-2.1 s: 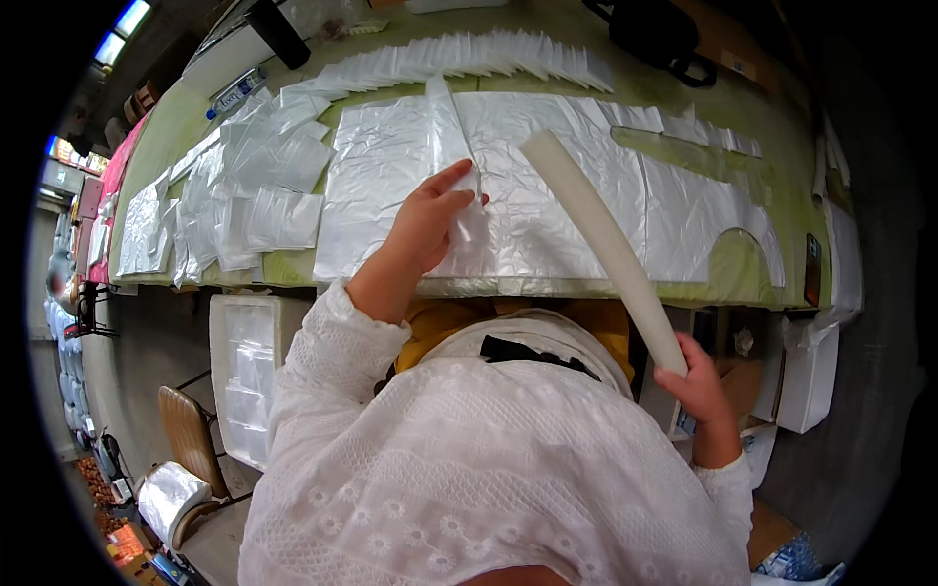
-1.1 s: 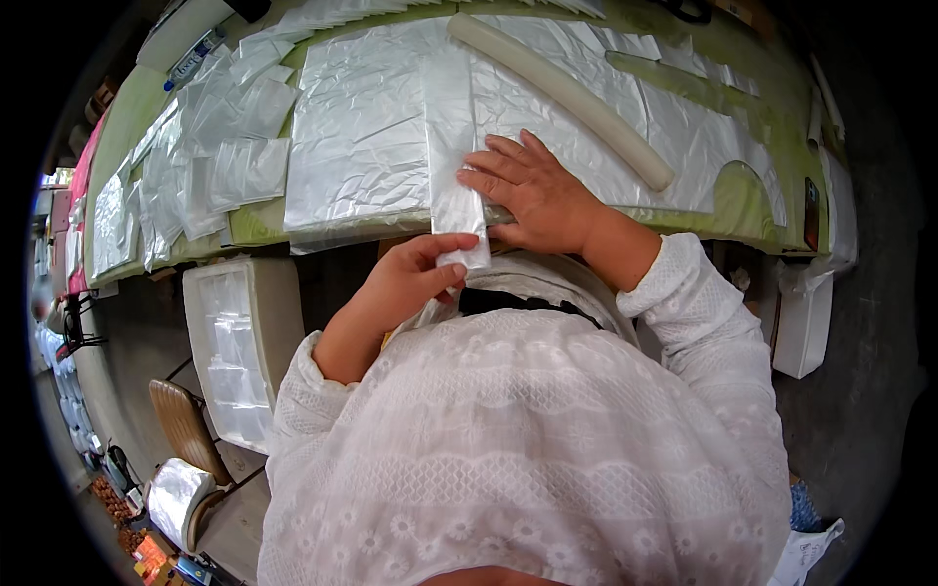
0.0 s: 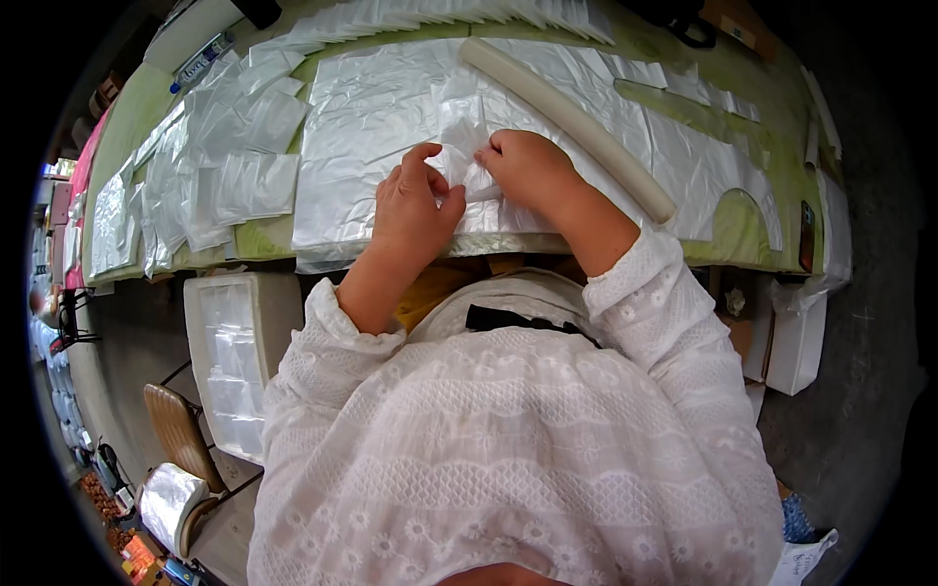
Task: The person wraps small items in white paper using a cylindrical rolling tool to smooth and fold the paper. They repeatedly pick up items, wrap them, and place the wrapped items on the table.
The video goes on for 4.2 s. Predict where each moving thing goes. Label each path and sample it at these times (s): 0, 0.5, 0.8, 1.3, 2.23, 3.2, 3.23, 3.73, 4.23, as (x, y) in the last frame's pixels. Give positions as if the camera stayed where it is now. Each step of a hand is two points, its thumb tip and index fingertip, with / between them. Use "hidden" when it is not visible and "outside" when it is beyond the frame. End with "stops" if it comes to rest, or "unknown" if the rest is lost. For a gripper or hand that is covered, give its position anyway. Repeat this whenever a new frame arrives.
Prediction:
thin white plastic bag: (462, 146) (467, 182) (473, 221) (466, 189) (452, 194) (457, 204) (457, 204) (460, 262) (477, 240)
left hand: (459, 194)/(435, 135) (496, 241)/(476, 165) (456, 264)/(473, 212) (443, 207)/(438, 204) (419, 206)/(384, 144) (480, 246)/(465, 188) (479, 247)/(465, 188) (458, 252)/(473, 241) (420, 256)/(406, 245)
right hand: (480, 156)/(492, 163) (499, 213)/(503, 185) (521, 252)/(506, 222) (478, 200)/(494, 199) (478, 195)/(488, 191) (481, 197)/(470, 168) (482, 197)/(469, 167) (479, 264)/(458, 219) (497, 246)/(500, 197)

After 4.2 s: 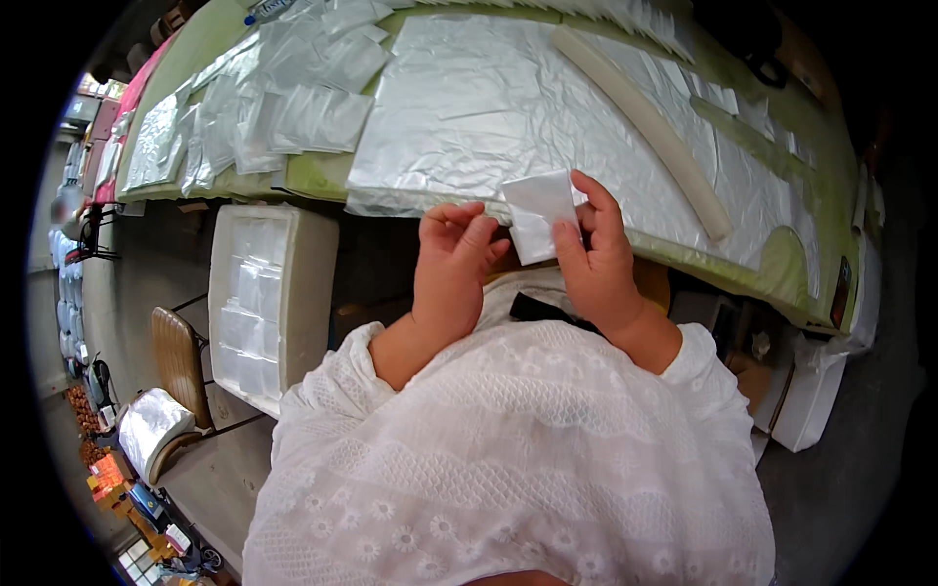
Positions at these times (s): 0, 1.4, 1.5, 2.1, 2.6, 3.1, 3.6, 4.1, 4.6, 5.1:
long white rolling tube: (651, 126) (656, 156) (663, 160) (665, 190) (665, 190) (665, 190) (665, 190) (665, 190) (650, 168) (558, 143)
thin white plastic bag: (564, 120) (564, 120) (564, 120) (564, 120) (616, 157) (674, 173) (677, 159) (632, 154) (647, 144) (558, 121)
left hand: (479, 222)/(466, 208) (607, 170)/(638, 140) (648, 218)/(680, 193) (723, 249)/(748, 228) (726, 233)/(720, 226) (739, 218)/(730, 208) (700, 111)/(684, 88) (593, 149)/(613, 116) (641, 148)/(656, 124) (554, 186)/(572, 149)
right hand: (559, 227)/(572, 178) (642, 260)/(671, 224) (636, 269)/(669, 227) (709, 276)/(707, 264) (711, 303)/(711, 291) (760, 208)/(780, 180) (776, 219)/(793, 213) (749, 245)/(754, 227) (617, 242)/(613, 227) (584, 123)/(594, 86)

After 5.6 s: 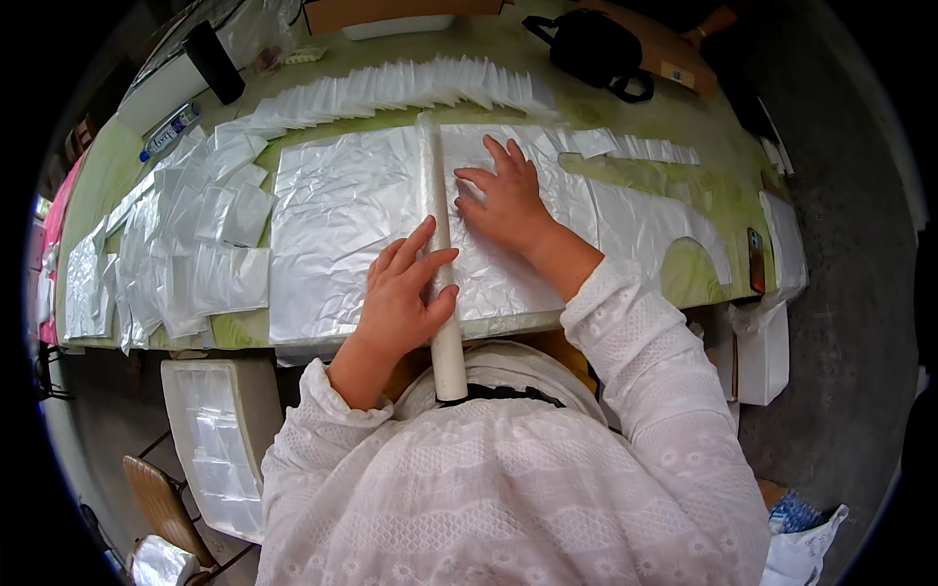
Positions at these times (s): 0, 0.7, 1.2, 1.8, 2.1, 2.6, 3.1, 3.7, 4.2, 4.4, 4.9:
long white rolling tube: (438, 252) (435, 256) (362, 265) (262, 248) (351, 236) (463, 246) (539, 278) (495, 210) (537, 194) stops
thin white plastic bag: (435, 223) (432, 225) (362, 237) (263, 223) (341, 196) (400, 156) (426, 236) (428, 280) (436, 279) (439, 283) (447, 287)
left hand: (444, 292)/(450, 256) (434, 268)/(439, 249) (366, 288)/(363, 267) (276, 276)/(239, 228) (378, 238)/(317, 191) (438, 170)/(387, 130) (431, 249)/(433, 233) (437, 331)/(443, 319) (452, 347)/(457, 335) (455, 372)/(459, 357) (422, 325)/(437, 281)
right hand: (460, 199)/(466, 163) (416, 322)/(409, 309) (386, 406)/(378, 404) (468, 376)/(458, 372) (452, 371)/(440, 314) (541, 378)/(520, 345) (597, 377)/(603, 338) (570, 277)/(572, 239) (499, 310)/(475, 266) (463, 332)/(436, 297) (466, 296)/(463, 286)

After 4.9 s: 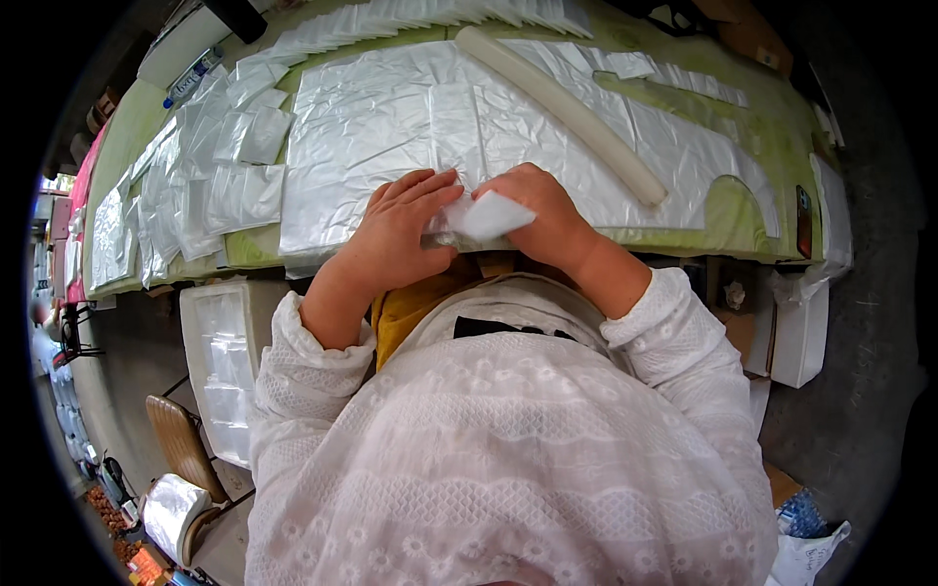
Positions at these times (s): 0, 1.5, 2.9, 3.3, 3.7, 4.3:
long white rolling tube: (569, 110) (569, 110) (569, 110) (569, 110) (569, 110) (555, 153)
thin white plastic bag: (466, 198) (477, 207) (457, 273) (225, 154) (208, 126) hidden
left hand: (438, 239)/(456, 191) (448, 236)/(453, 213) (451, 275)/(447, 243) (222, 167)/(205, 130) (215, 162)/(219, 135) (578, 220)/(592, 177)
right hand: (487, 209)/(484, 198) (511, 238)/(500, 220) (496, 279)/(478, 248) (508, 269)/(493, 251) (616, 204)/(616, 169) (561, 274)/(585, 222)

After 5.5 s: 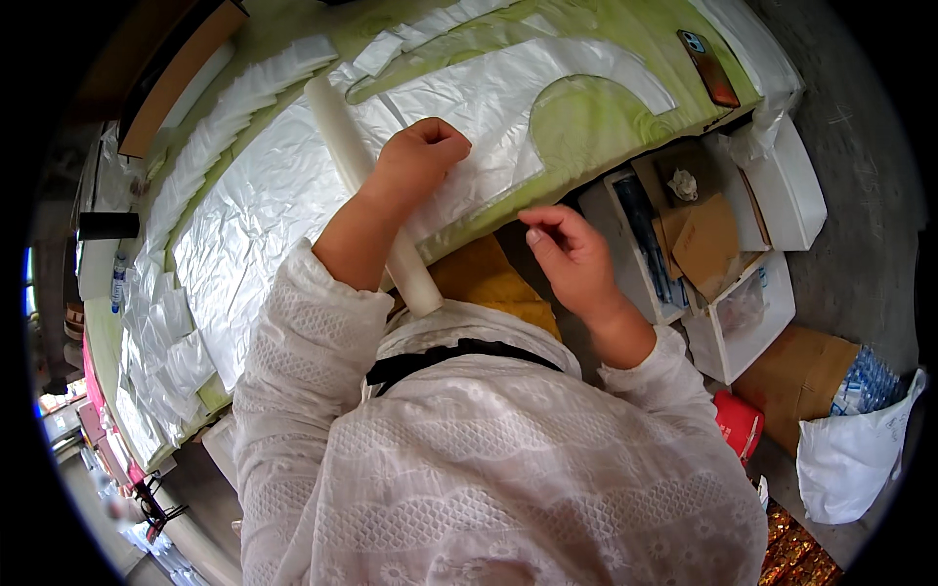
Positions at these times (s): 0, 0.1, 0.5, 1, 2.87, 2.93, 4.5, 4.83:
long white rolling tube: (366, 193) (366, 193) (366, 193) (366, 193) (366, 193) (366, 193) (300, 241) (301, 236)
thin white plastic bag: (349, 190) (347, 192) (356, 188) (379, 167) (346, 194) (346, 194) (320, 199) (325, 201)
left hand: (463, 147)/(461, 150) (462, 145)/(461, 147) (461, 143)/(453, 139) (418, 92)/(413, 89) (250, 225)/(241, 211) (280, 208)/(270, 187) (340, 280)/(317, 248) (337, 279)/(314, 247)
right hand: (526, 237)/(522, 220) (521, 199)/(511, 186) (515, 167)/(502, 147) (468, 125)/(425, 87) (456, 211)/(437, 198) (435, 247)/(418, 234) (407, 38)/(448, 20) (525, 18)/outside

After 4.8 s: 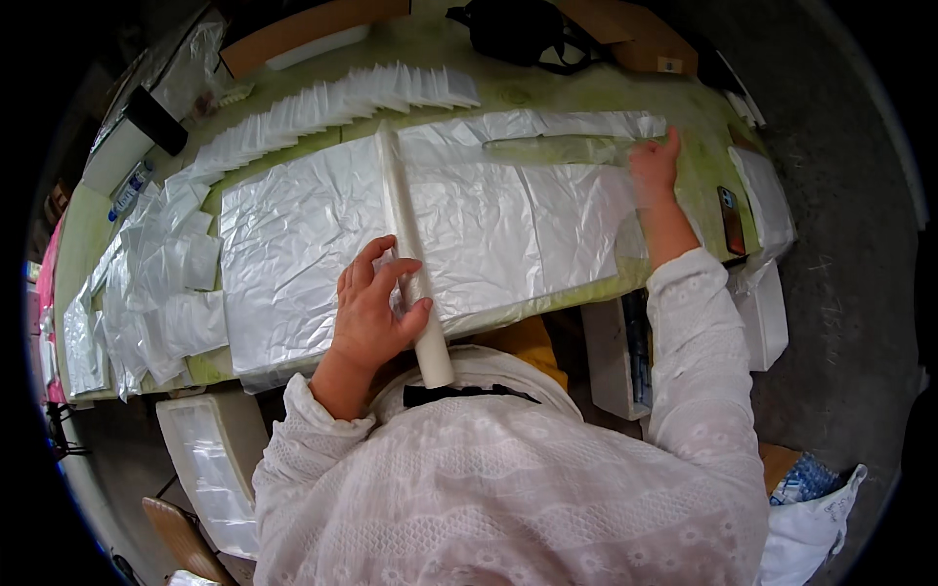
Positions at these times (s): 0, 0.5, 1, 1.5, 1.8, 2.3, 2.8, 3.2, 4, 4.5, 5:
long white rolling tube: (409, 252) (404, 256) (359, 272) (255, 294) (226, 291) (354, 271) (420, 281) (500, 268) (463, 213) stops
thin white plastic bag: (410, 227) (403, 232) (359, 248) (251, 273) (223, 266) (337, 227) (314, 190) (348, 251) (374, 294) (382, 300) (373, 266)
left hand: (415, 304)/(408, 267) (407, 293)/(398, 261) (366, 278)/(371, 265) (256, 316)/(244, 280) (245, 311)/(216, 269) (366, 258)/(311, 218) (349, 189)/(305, 160) (360, 254)/(362, 238) (389, 353)/(396, 336) (353, 359)/(367, 319) (367, 309)/(361, 305)
right hand: (619, 143)/(649, 127) (446, 227)/(444, 176) (379, 349)/(370, 342) (381, 400)/(369, 400) (397, 397)/(386, 396) (399, 373)/(388, 316) (536, 396)/(513, 356) (573, 368)/(571, 328) (427, 329)/(403, 293) (428, 316)/(388, 300) (390, 279)/(400, 283)

